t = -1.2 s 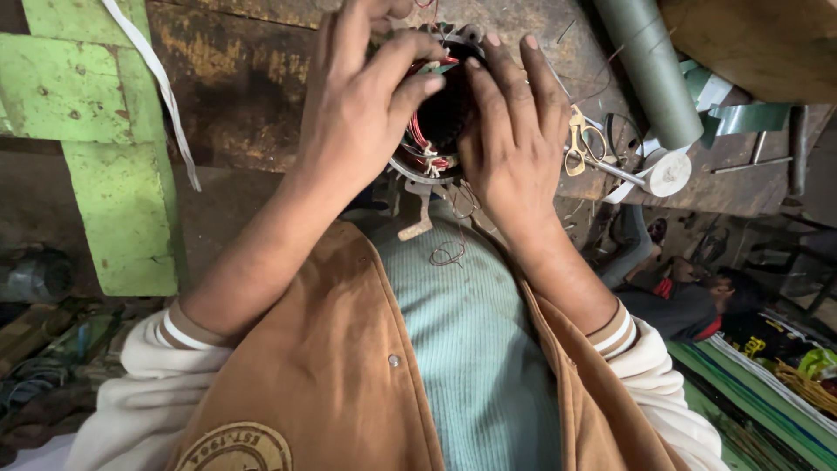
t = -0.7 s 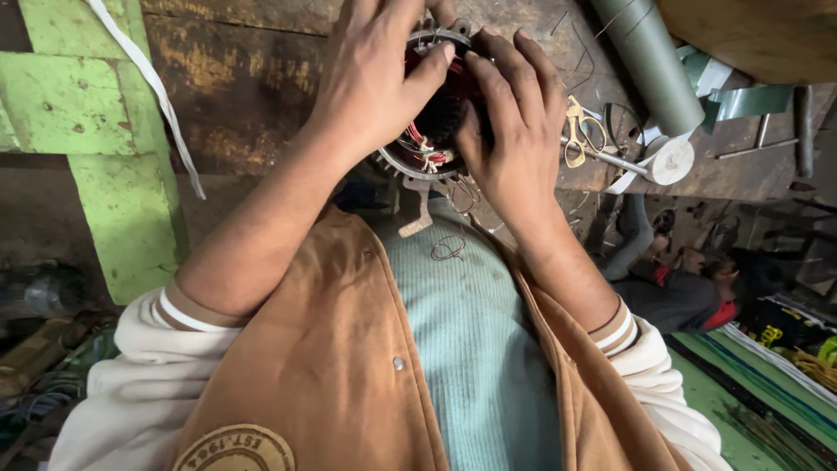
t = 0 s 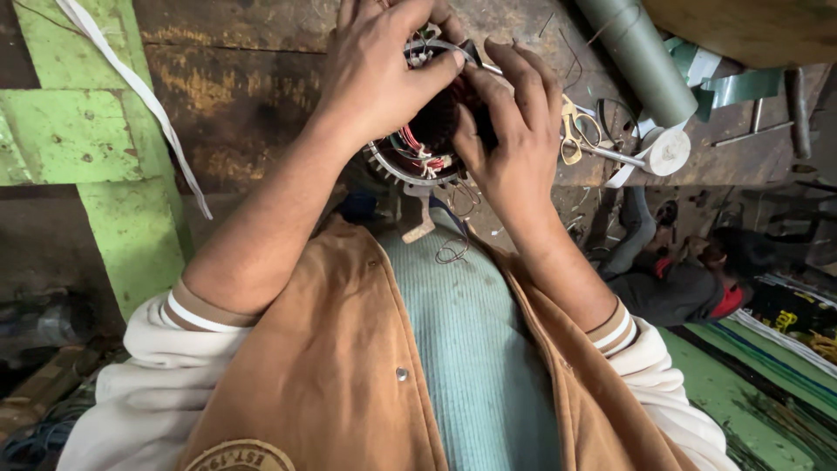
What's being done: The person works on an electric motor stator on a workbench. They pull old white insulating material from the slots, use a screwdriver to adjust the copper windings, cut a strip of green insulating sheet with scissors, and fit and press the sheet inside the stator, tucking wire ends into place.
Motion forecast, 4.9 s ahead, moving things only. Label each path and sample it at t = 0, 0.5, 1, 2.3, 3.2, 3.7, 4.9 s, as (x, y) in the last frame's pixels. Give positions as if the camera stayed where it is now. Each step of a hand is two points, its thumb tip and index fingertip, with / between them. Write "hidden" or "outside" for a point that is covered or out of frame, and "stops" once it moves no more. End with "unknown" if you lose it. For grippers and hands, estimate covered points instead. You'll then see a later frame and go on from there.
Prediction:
electric motor stator with copper windings: (429, 111) (428, 112) (423, 102) (398, 108) (387, 126) (401, 123) (409, 111)
left hand: (456, 61)/(441, 28) (452, 53)/(431, 19) (435, 14)/outside (373, 110)/(360, 72) (346, 177)/(363, 158) (369, 165)/(381, 156) (384, 154)/(415, 130)
right hand: (461, 112)/(475, 68) (462, 111)/(476, 74) (454, 106)/(462, 50) (435, 126)/(397, 61) (392, 139)/(401, 72) (390, 174)/(417, 68) (406, 161)/(429, 55)

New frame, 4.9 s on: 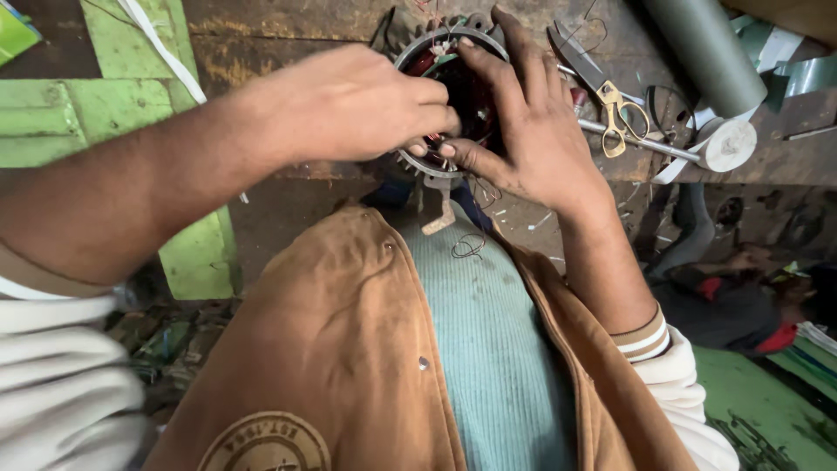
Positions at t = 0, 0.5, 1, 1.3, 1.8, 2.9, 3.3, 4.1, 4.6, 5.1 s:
electric motor stator with copper windings: (447, 101) (450, 86) (448, 83) (438, 93) (432, 100) (455, 88) (462, 80) (418, 62) (413, 56) (447, 83)
scissors with brass handles: (607, 93) (607, 93) (607, 93) (607, 93) (607, 93) (607, 93) (607, 93) (607, 93) (593, 65) (621, 15)
left hand: (420, 145)/(453, 121) (420, 100)/(425, 93) (406, 103)/(421, 100) (399, 129)/(418, 121) (399, 112)/(398, 106) (441, 148)/(441, 111) (465, 187)/(495, 127) (465, 80)/(423, 28) (481, 116)/(442, 70) (465, 192)/(444, 128)
right hand: (443, 152)/(470, 42) (444, 138)/(471, 29) (441, 135)/(473, 25) (432, 142)/(461, 36) (423, 150)/(453, 44) (511, 90)/(497, 21) (495, 105)/(500, 19) (640, 73)/(642, 63) (581, 117)/(585, 87) (586, 104)/(594, 76)

